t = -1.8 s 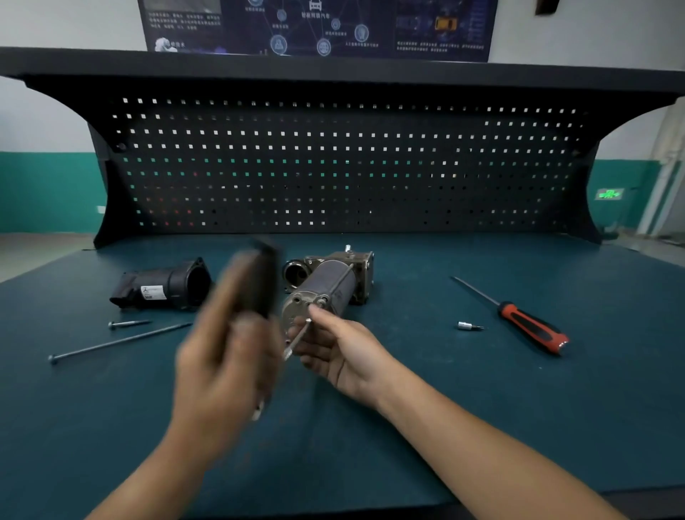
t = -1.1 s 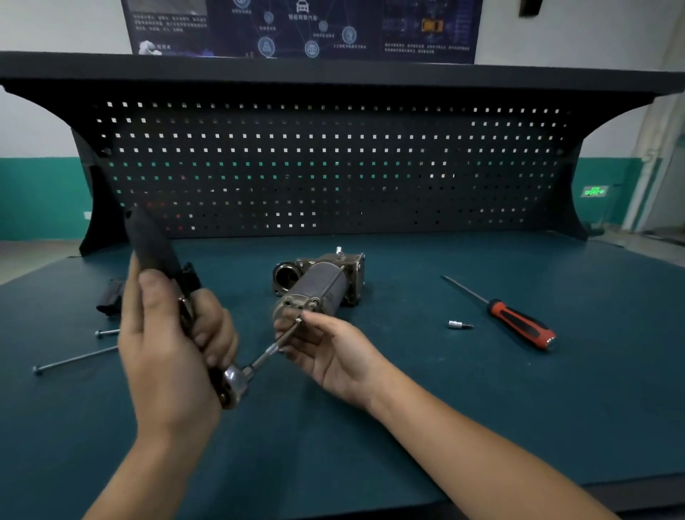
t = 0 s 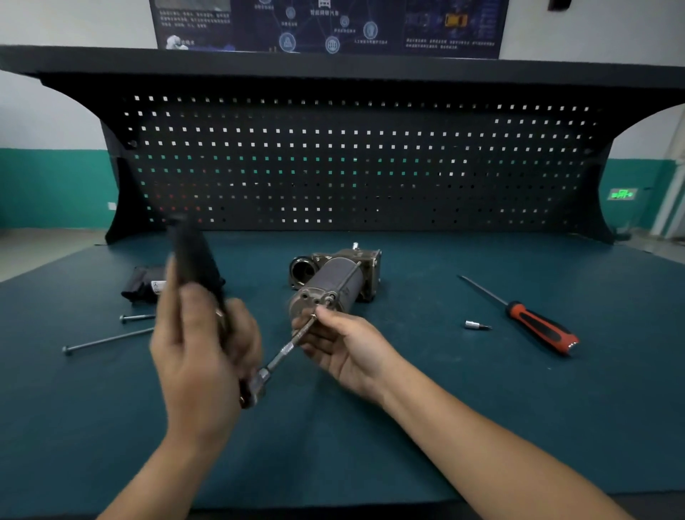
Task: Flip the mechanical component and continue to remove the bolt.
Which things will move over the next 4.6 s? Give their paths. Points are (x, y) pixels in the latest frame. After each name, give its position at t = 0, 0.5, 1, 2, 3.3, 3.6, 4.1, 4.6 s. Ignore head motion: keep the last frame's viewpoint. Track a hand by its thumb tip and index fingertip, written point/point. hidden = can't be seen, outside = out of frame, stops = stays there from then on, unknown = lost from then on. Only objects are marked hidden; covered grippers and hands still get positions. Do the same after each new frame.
ratchet wrench with black handle: (217, 314) (231, 317) (233, 311) (290, 361) (332, 426) (210, 310) (317, 398) (320, 361)
left hand: (196, 266)/(232, 268) (224, 282)/(249, 254) (226, 272)/(235, 233) (322, 360)/(349, 292) (342, 389)/(403, 373) (175, 263)/(212, 272) (342, 393)/(379, 349) (349, 346)/(378, 306)

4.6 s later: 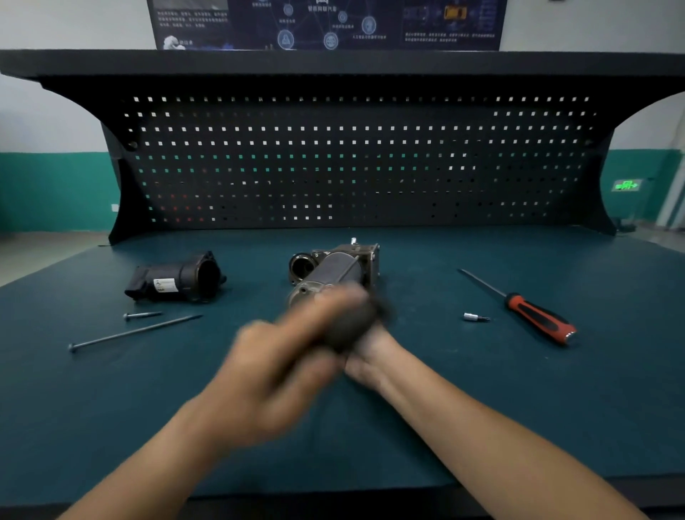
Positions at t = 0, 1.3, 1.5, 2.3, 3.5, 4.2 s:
ratchet wrench with black handle: (312, 348) (275, 274) (364, 432) (248, 285) (196, 300) (263, 298)
left hand: (341, 334)/(368, 295) (275, 244)/(301, 219) (395, 440)/(413, 405) (217, 239)/(252, 218) (161, 264)/(192, 288) (262, 274)/(280, 224)
right hand: (304, 298)/(301, 308) (310, 299)/(303, 306) (311, 300)/(308, 312) (317, 299)/(299, 303) (318, 302)/(302, 301) (318, 304)/(310, 307)

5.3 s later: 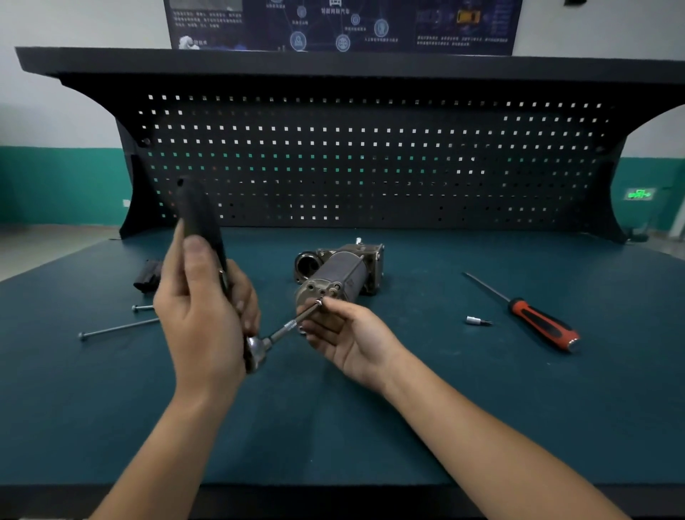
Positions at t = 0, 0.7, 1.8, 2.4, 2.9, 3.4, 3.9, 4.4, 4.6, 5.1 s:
ratchet wrench with black handle: (222, 279) (297, 308) (282, 283) (233, 275) (219, 283) (213, 284) (237, 295) (293, 324) (247, 290) (285, 280)
cylindrical metal motor assembly: (341, 274) (356, 271) (344, 273) (342, 274) (340, 274) (340, 276) (337, 274) (343, 264) (339, 272) (342, 273)
left hand: (193, 233)/(231, 249) (311, 289)/(342, 248) (296, 267)/(311, 210) (210, 225)/(244, 236) (188, 234)/(221, 252) (178, 239)/(212, 263) (204, 251)/(234, 262) (305, 315)/(323, 250) (231, 254)/(262, 238) (293, 263)/(309, 220)

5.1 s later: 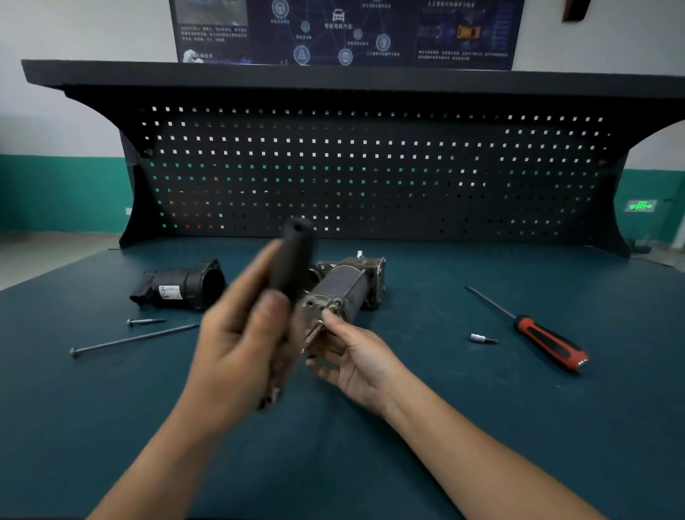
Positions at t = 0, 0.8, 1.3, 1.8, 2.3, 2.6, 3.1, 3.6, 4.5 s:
ratchet wrench with black handle: (280, 306) (219, 301) (312, 403) (194, 304) (202, 306) (270, 323) (201, 302) (192, 308) (360, 407)
left hand: (289, 290)/(307, 241) (193, 252)/(218, 272) (324, 391)/(362, 349) (166, 253)/(213, 271) (159, 256)/(205, 271) (279, 308)/(308, 286) (161, 258)/(198, 283) (146, 267)/(184, 286) (397, 404)/(404, 344)

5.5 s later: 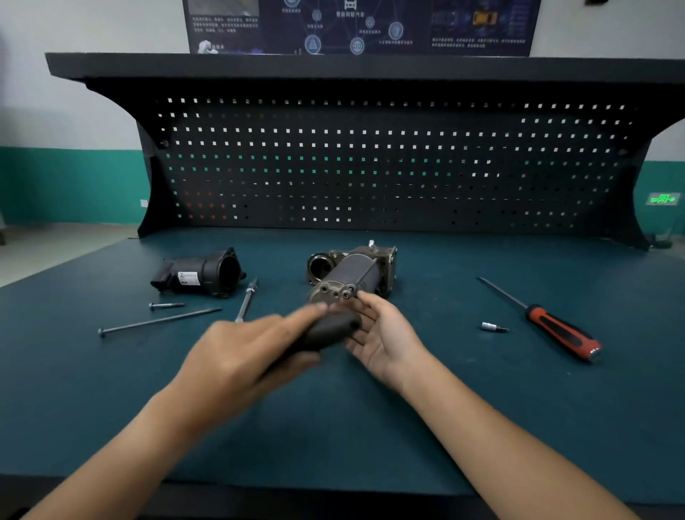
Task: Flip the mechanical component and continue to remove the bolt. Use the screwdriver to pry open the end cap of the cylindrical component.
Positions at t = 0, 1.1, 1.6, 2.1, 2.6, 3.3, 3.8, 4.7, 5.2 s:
ratchet wrench with black handle: (284, 345) (305, 381) stops
cylindrical metal motor assembly: (352, 276) (362, 273) (354, 277) (348, 281) (346, 280) (343, 280) (354, 282) (370, 287) (375, 290)
long steel bolt: (363, 278) (366, 273) (348, 291) (318, 307) (278, 334) (167, 323) stops
left hand: (322, 344)/(324, 302) (367, 294)/(353, 264) (335, 311)/(317, 308) (294, 325)/(279, 335) (239, 357)/(230, 359) (115, 337)/(113, 338) (284, 302)/(286, 276) (344, 311)/(338, 272) (335, 265)/(319, 264)
right hand: (350, 293)/(339, 300) (356, 305)/(357, 284) (347, 303)/(354, 286) (342, 305)/(353, 271) (338, 305)/(337, 270) (339, 294)/(339, 275) (366, 299)/(361, 279) (385, 295)/(388, 294) (466, 288)/(469, 269)

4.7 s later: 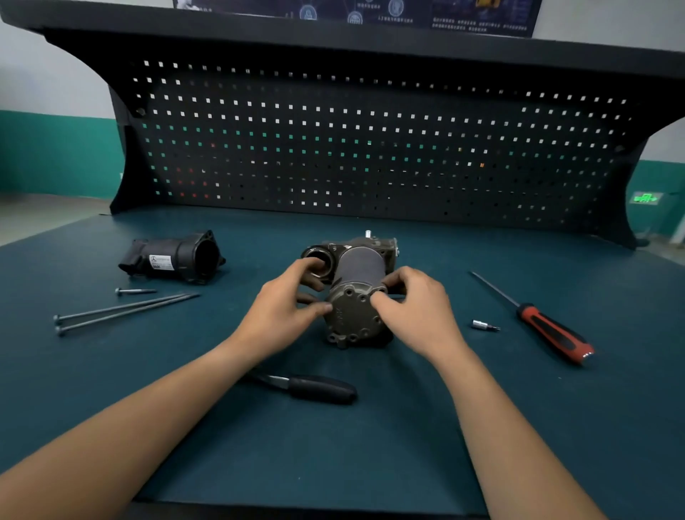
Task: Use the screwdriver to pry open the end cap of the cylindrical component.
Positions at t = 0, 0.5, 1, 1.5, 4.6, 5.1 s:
cylindrical metal motor assembly: (359, 281) (364, 283) (365, 280) (357, 275) (431, 314) (431, 315)
red and black screwdriver: (532, 315) (532, 315) (550, 320) (528, 295) (406, 130) (407, 130)
left hand: (329, 304)/(324, 263) (322, 255)/(304, 253) (335, 269)/(313, 276) (318, 259)/(308, 248) (340, 339)/(339, 342) (348, 343)/(347, 340)
right hand: (374, 290)/(377, 289) (460, 286)/(464, 265) (535, 321)/(553, 334) (525, 303)/(515, 305) (430, 29)/(438, 38) (444, 19)/(441, 30)

